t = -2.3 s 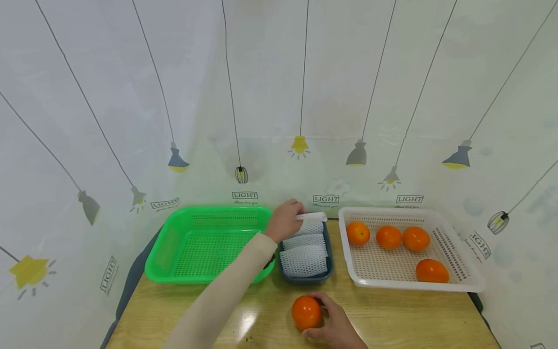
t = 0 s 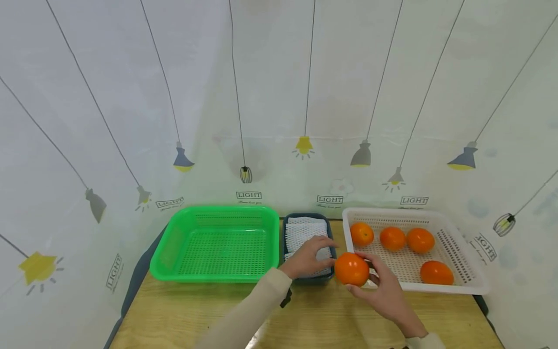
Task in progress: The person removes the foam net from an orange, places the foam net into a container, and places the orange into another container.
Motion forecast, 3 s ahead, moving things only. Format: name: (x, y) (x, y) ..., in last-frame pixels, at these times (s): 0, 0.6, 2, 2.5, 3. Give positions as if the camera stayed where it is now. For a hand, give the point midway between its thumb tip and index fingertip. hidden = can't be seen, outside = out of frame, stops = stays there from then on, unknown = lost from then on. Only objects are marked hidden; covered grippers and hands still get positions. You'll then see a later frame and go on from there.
orange: (351, 269) (383, 245) hidden hidden hidden
left hand: (336, 251) (362, 274) stops
right hand: (347, 264) (376, 242) unknown

